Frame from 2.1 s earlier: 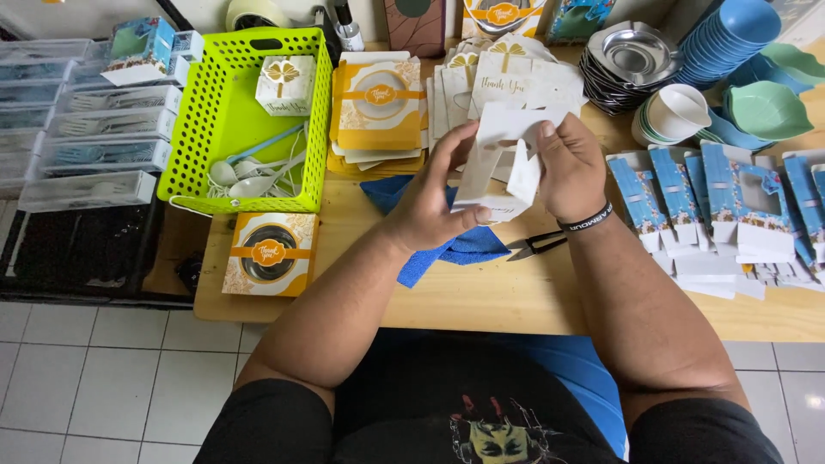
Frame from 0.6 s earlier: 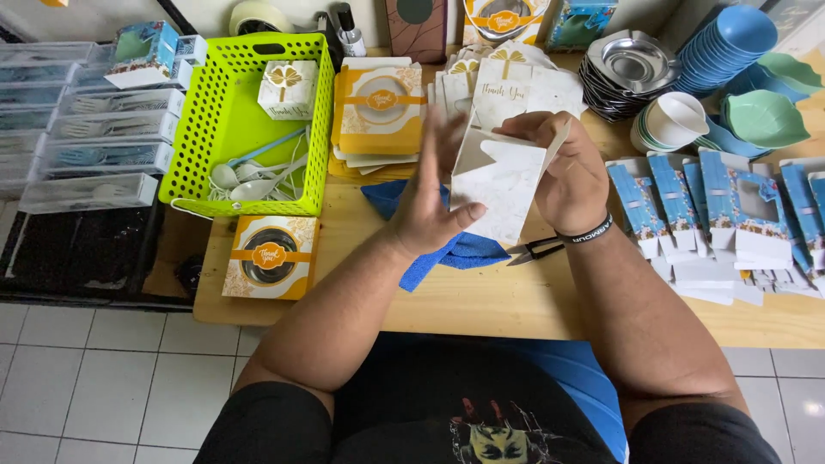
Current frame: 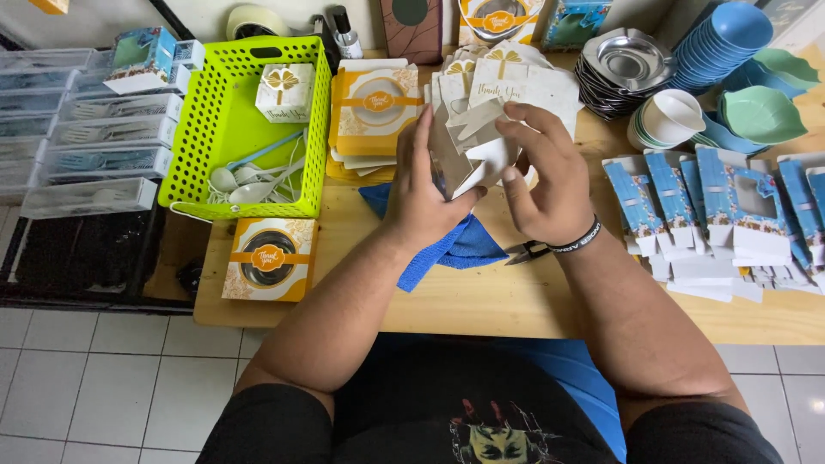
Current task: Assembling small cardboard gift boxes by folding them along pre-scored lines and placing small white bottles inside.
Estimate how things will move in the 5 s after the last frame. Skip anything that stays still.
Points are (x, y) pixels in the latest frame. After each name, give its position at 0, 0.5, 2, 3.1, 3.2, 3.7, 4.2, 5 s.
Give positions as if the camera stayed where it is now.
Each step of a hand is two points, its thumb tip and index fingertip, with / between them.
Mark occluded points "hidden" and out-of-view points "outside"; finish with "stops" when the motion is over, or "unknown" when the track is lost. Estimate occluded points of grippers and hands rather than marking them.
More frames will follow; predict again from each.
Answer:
white cardboard gift box with gold bow print: (474, 152) (483, 157) (475, 158) (474, 164) (473, 165) (478, 160) stops
left hand: (482, 185)/(428, 102) (494, 192)/(452, 116) (486, 190)/(455, 120) (482, 183)/(437, 111) (493, 192)/(451, 115) (482, 194)/(464, 123) (491, 207)/(477, 136) (486, 190)/(456, 126)
right hand: (507, 167)/(498, 123) (491, 169)/(497, 136) (505, 172)/(483, 140) (494, 182)/(499, 179) (489, 185)/(487, 166) (497, 192)/(488, 166) (506, 199)/(490, 174) (508, 187)/(508, 189)

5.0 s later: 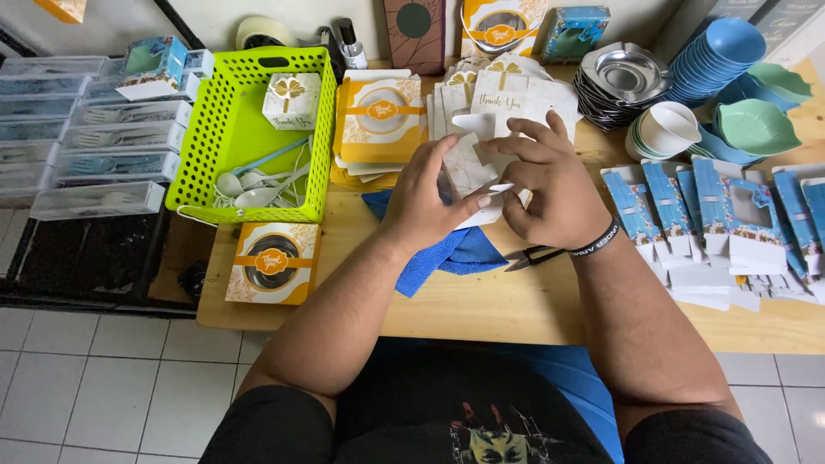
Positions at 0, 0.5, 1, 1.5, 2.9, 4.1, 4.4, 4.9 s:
left hand: (486, 197)/(456, 134) (473, 185)/(456, 137) (478, 193)/(467, 134) (483, 213)/(478, 153) (470, 198)/(464, 161) (481, 206)/(476, 172) (480, 205)/(474, 170) (485, 212)/(480, 177)
right hand: (507, 195)/(508, 196) (502, 173)/(504, 174) (492, 187)/(490, 184) (501, 181)/(498, 176) (506, 163)/(502, 160) (504, 163)/(507, 158) (512, 158)/(498, 153) (502, 171)/(493, 164)

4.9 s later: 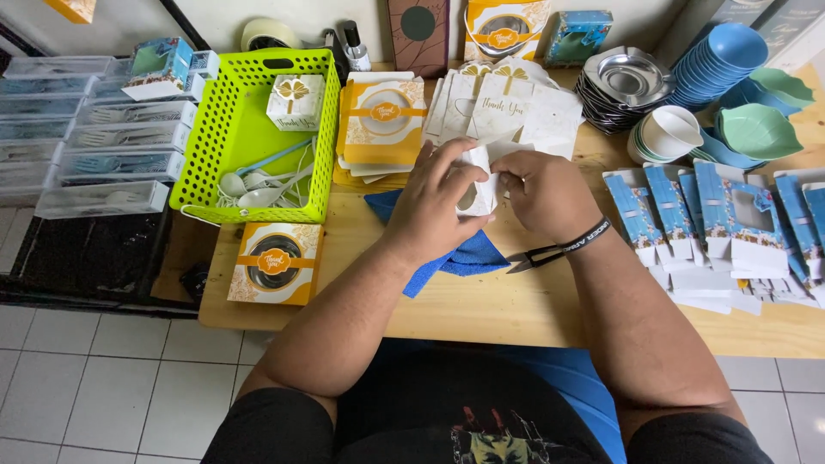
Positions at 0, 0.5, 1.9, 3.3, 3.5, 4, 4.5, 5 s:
white cardboard gift box with gold bow print: (480, 178) (487, 174) (473, 155) (480, 146) (481, 143) (484, 163) (488, 166) (485, 171)
left hand: (487, 214)/(483, 180) (488, 213)/(481, 171) (482, 193)/(428, 124) (471, 197)/(441, 123) (472, 198)/(443, 116) (480, 205)/(440, 121) (460, 188)/(469, 137) (461, 190)/(473, 138)
right hand: (504, 174)/(496, 166) (530, 160)/(521, 138) (493, 194)/(507, 114) (496, 168)/(542, 90) (496, 158)/(531, 96) (503, 192)/(511, 107) (525, 155)/(528, 140) (511, 177)/(498, 161)

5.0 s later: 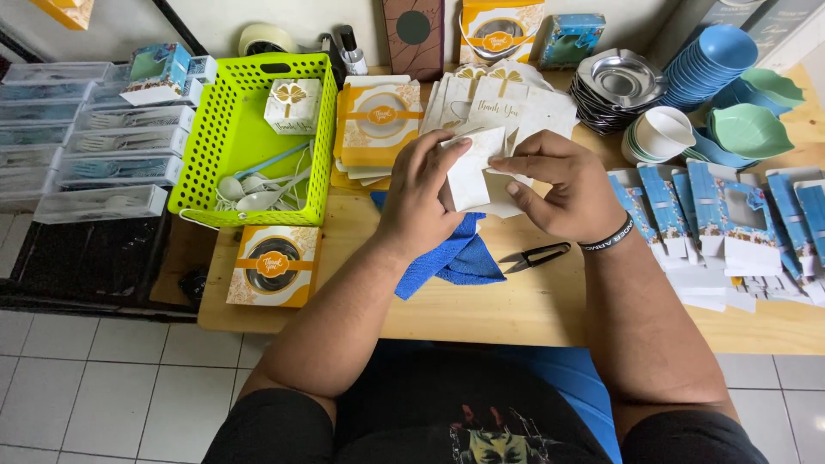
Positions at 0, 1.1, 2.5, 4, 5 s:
left hand: (458, 191)/(469, 140) (457, 201)/(465, 148) (489, 207)/(465, 153) stops
right hand: (507, 178)/(493, 163) (495, 193)/(484, 152) (498, 194)/(493, 126) (505, 181)/(497, 144) (495, 206)/(470, 148)

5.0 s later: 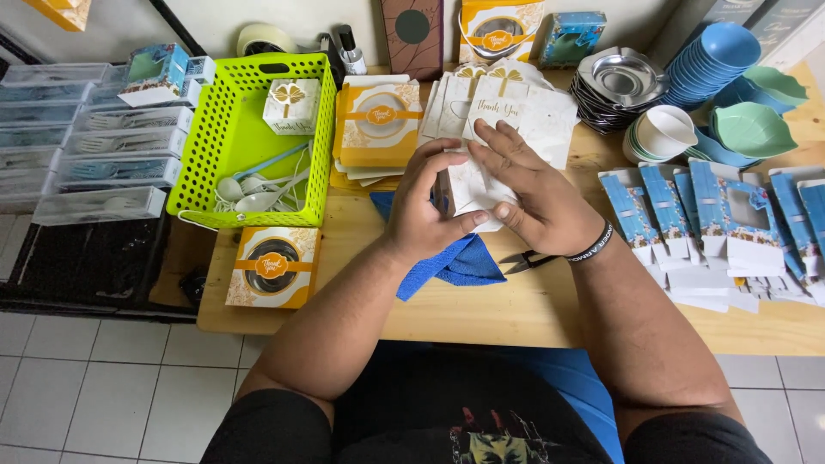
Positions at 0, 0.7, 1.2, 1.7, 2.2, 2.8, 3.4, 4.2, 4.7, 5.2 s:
white cardboard gift box with gold bow print: (477, 184) (481, 184) (479, 184) (482, 188) (482, 186) (476, 190) (500, 204) (480, 157) stops
left hand: (489, 213)/(465, 156) (475, 205)/(454, 152) (472, 202)/(450, 152) (489, 216)/(462, 162) (489, 219)/(469, 168) (461, 189)/(447, 148) (473, 218)/(482, 155) (480, 201)/(435, 137) (470, 197)/(441, 143) (476, 194)/(440, 133)
right hand: (495, 207)/(469, 148) (485, 214)/(481, 164) (488, 202)/(481, 149) (494, 191)/(483, 165) (489, 196)/(483, 163) (489, 203)/(475, 158) (514, 137)/(503, 166) (519, 153)/(529, 104) (479, 176)/(475, 181) (499, 176)/(513, 107)

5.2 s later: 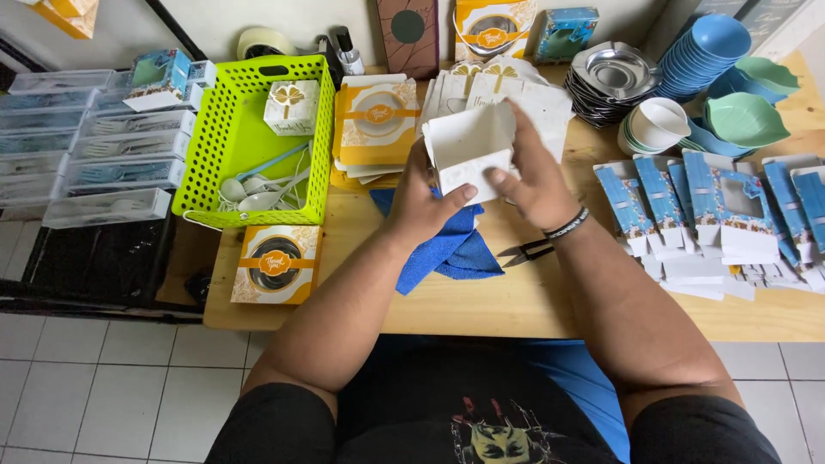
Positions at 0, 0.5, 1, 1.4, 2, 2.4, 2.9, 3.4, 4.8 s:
white cardboard gift box with gold bow print: (470, 152) (465, 172) (481, 163) (484, 172) (461, 172) (462, 179) (479, 192) (466, 163) (512, 156)
left hand: (473, 189)/(437, 131) (452, 181)/(418, 120) (470, 193)/(426, 117) (472, 200)/(458, 130) (453, 181)/(450, 126) (462, 195)/(442, 123) (479, 222)/(468, 142) (469, 195)/(435, 130) (467, 245)/(458, 207)
right hand: (495, 170)/(507, 102) (474, 180)/(479, 126) (488, 173)/(495, 110) (516, 163)/(493, 118) (514, 154)/(501, 115) (492, 179)/(467, 178) (481, 208)/(458, 173) (490, 178)/(503, 129) (524, 163)/(540, 92)

